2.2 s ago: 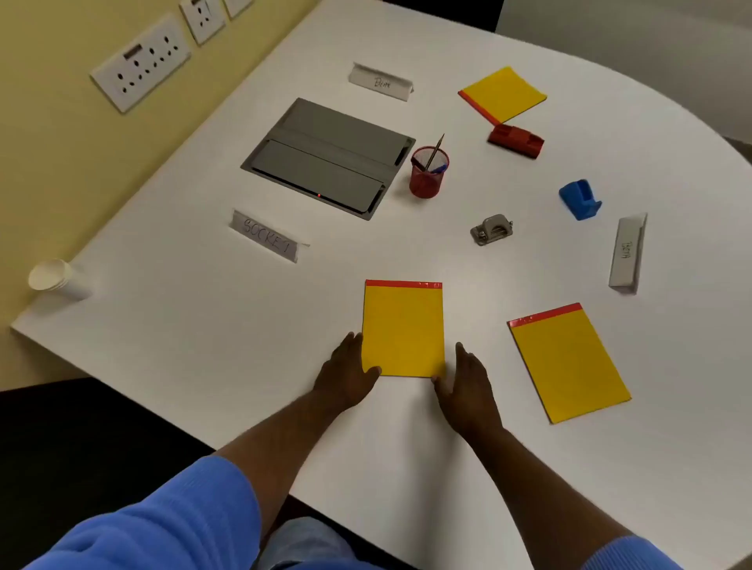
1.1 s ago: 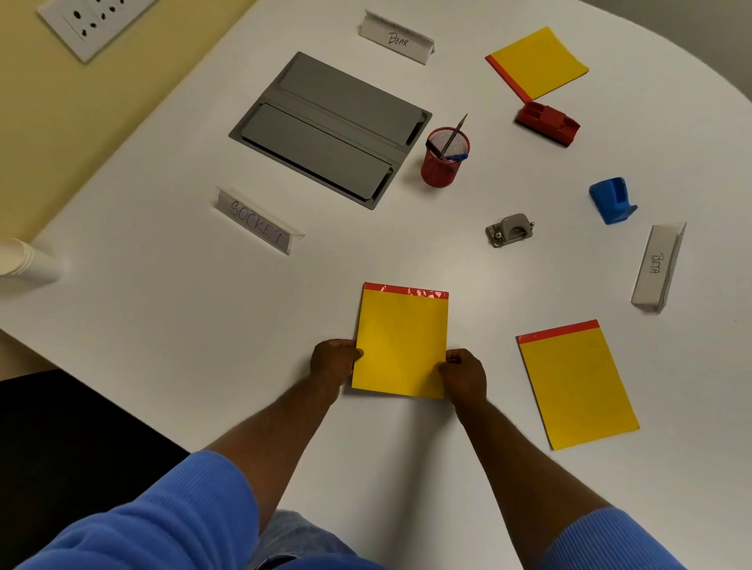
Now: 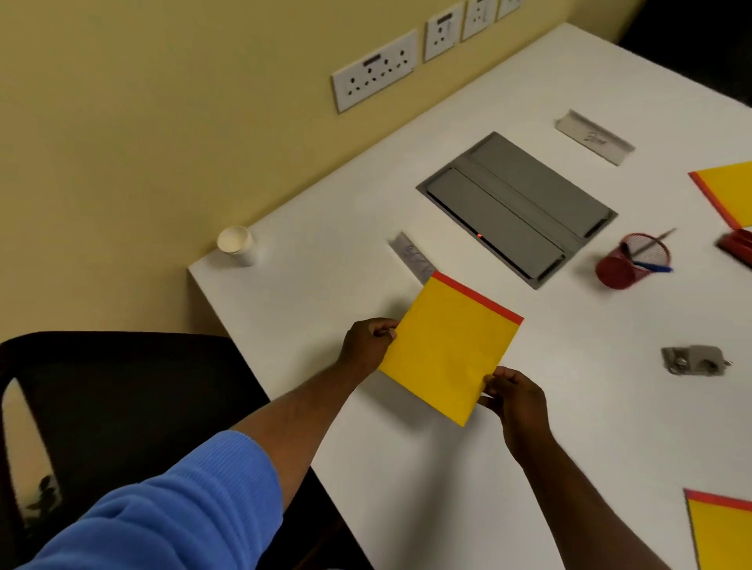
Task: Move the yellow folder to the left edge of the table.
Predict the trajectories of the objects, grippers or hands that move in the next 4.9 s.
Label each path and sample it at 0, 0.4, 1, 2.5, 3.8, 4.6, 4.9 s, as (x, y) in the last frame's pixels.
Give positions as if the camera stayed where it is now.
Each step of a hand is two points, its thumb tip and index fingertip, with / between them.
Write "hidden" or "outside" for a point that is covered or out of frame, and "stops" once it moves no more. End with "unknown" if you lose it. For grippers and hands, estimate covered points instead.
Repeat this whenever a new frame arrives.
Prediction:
yellow folder with red strip: (450, 347) (439, 253) (359, 211) (328, 197) stops
yellow folder with red strip: (723, 532) hidden hidden hidden (719, 540) (670, 531) (666, 537)
left hand: (391, 335)/(394, 326) (339, 285)/(319, 268) (355, 271)/(324, 247) (357, 289)/(322, 270) outside/(636, 536) outside/(691, 551) outside/(691, 549)
right hand: (490, 386)/(485, 376) (459, 287)/(455, 280) (369, 233)/(365, 228) (384, 294)/(390, 279) outside outside outside

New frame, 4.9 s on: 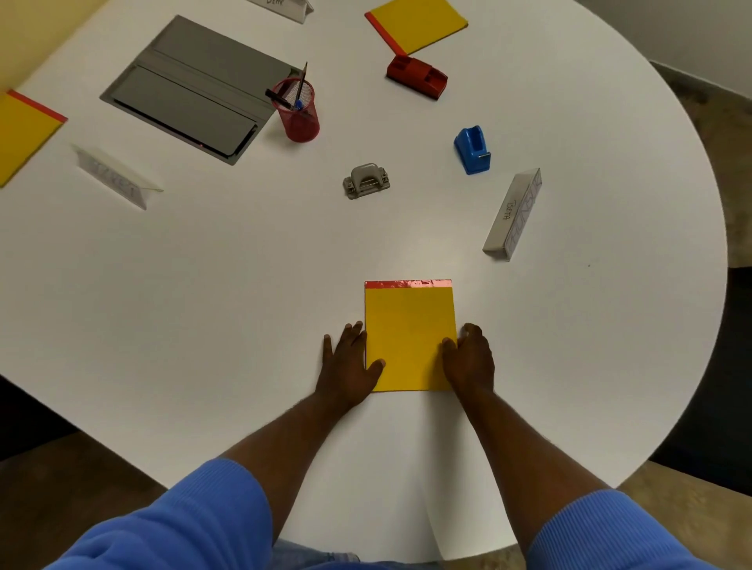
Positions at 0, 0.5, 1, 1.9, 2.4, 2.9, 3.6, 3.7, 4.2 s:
yellow folder with red strip: (410, 335) (403, 352) (368, 349) (176, 313) (88, 266) (44, 165) outside outside outside
left hand: (380, 357)/(363, 326) (365, 349)/(357, 333) (320, 349)/(318, 338) (123, 315)/(133, 307) (37, 265)/(48, 260) (22, 222)/outside (34, 205)/outside (34, 205)/outside (25, 202)/outside
right hand: (447, 341)/(463, 331) (438, 365)/(443, 367) (414, 366)/(412, 364) (230, 327)/(231, 319) (137, 271)/(125, 264) (98, 183)/(81, 173) (23, 151)/(7, 146) (23, 152)/(16, 148) (26, 153)/(28, 151)

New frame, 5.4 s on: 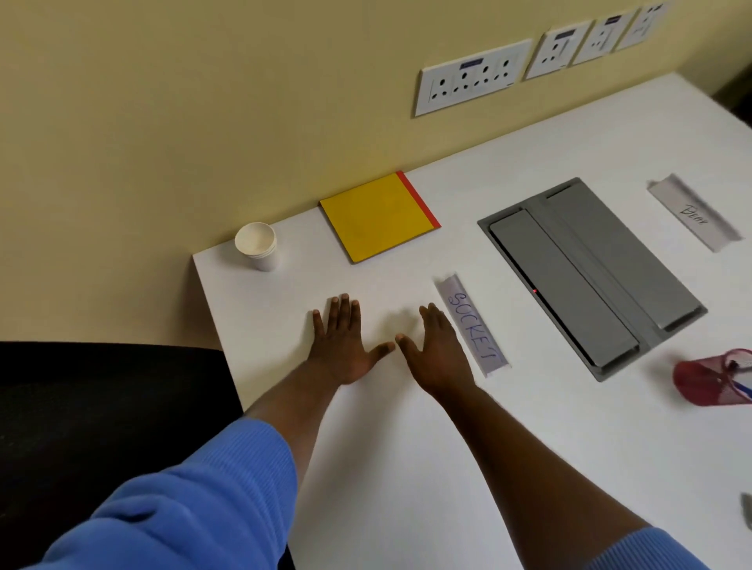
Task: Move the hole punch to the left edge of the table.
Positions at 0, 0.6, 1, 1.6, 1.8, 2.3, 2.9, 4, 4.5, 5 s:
grey metal hole punch: (747, 511) (747, 511) (747, 511) (747, 511) (747, 511) (747, 511) (747, 511) outside outside outside
left hand: (392, 345)/(352, 303) outside/(413, 458) outside outside outside outside outside/(744, 497) outside outside outside
right hand: (401, 338)/(426, 310) (492, 556)/(534, 491) outside outside outside outside outside outside outside outside

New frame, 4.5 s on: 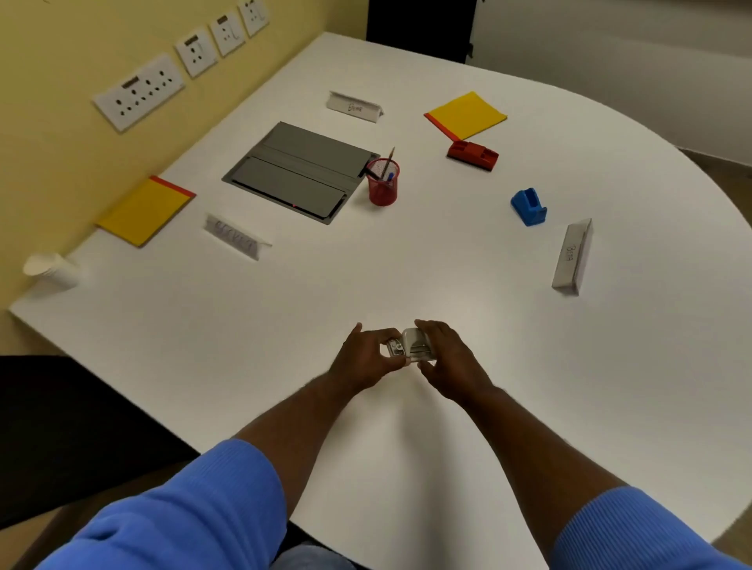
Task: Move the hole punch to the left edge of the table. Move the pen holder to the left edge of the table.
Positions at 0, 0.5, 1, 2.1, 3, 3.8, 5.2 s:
grey metal hole punch: (411, 346) (369, 330) (305, 282) (213, 188) (205, 185) (172, 174) (172, 174)
left hand: (408, 356)/(403, 341) (366, 352)/(350, 315) (294, 297)/(290, 268) (200, 232)/(181, 220) (202, 233)/(183, 222) (202, 232)/(184, 223) (234, 272)/(216, 253)
right hand: (423, 363)/(420, 322) (381, 348)/(374, 306) (310, 300)/(311, 262) (205, 197)/(211, 177) (215, 191)/(214, 173) (192, 185)/(189, 170) (274, 246)/(293, 224)

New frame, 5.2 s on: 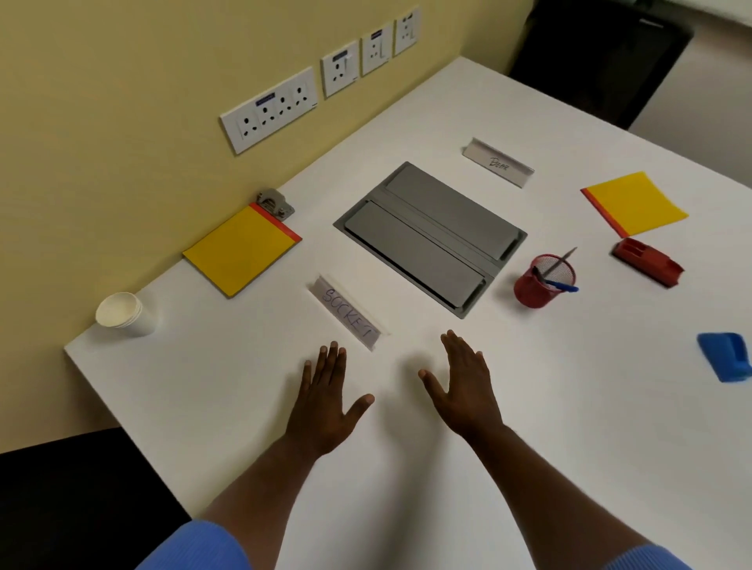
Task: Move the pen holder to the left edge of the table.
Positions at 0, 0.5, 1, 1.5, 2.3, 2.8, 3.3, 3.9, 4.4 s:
red mesh pen holder with pens: (543, 282) (543, 282) (543, 282) (538, 284) (506, 306) (416, 318) (377, 295) (343, 251) (316, 217)
left hand: (369, 396)/(338, 349) (473, 394)/(447, 339) (531, 337)/(512, 283) (544, 313)/(529, 269) (511, 334)/(494, 294) (426, 351)/(406, 304) (335, 334)/(291, 301) (304, 299)/(278, 279) (303, 295)/(277, 276)
right hand: (425, 369)/(446, 336) (502, 383)/(529, 351) (542, 330)/(573, 312) (542, 297)/(577, 275) (505, 326)/(536, 294) (398, 346)/(432, 294) (352, 311)/(390, 264) (324, 261)/(353, 222) (301, 225)/(329, 193)

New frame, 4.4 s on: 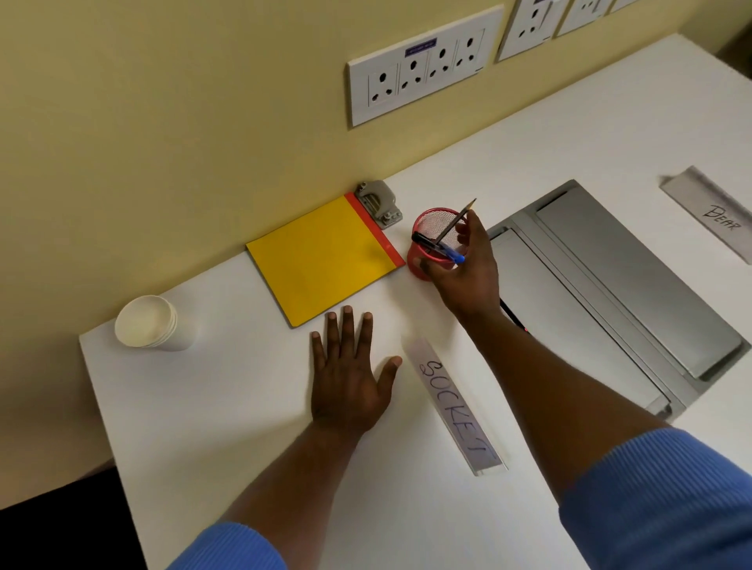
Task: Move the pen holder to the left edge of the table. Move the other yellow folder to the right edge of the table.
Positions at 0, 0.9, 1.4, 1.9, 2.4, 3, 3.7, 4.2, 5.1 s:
red mesh pen holder with pens: (437, 243) (419, 226) (419, 226) (419, 226) (419, 226) (419, 226) hidden hidden hidden
left hand: (393, 357)/(362, 315) (396, 360)/(359, 316) (410, 464)/(367, 393) outside unknown
right hand: (417, 256)/(469, 214) (423, 303)/(480, 249) (498, 499)/(568, 416) outside unknown

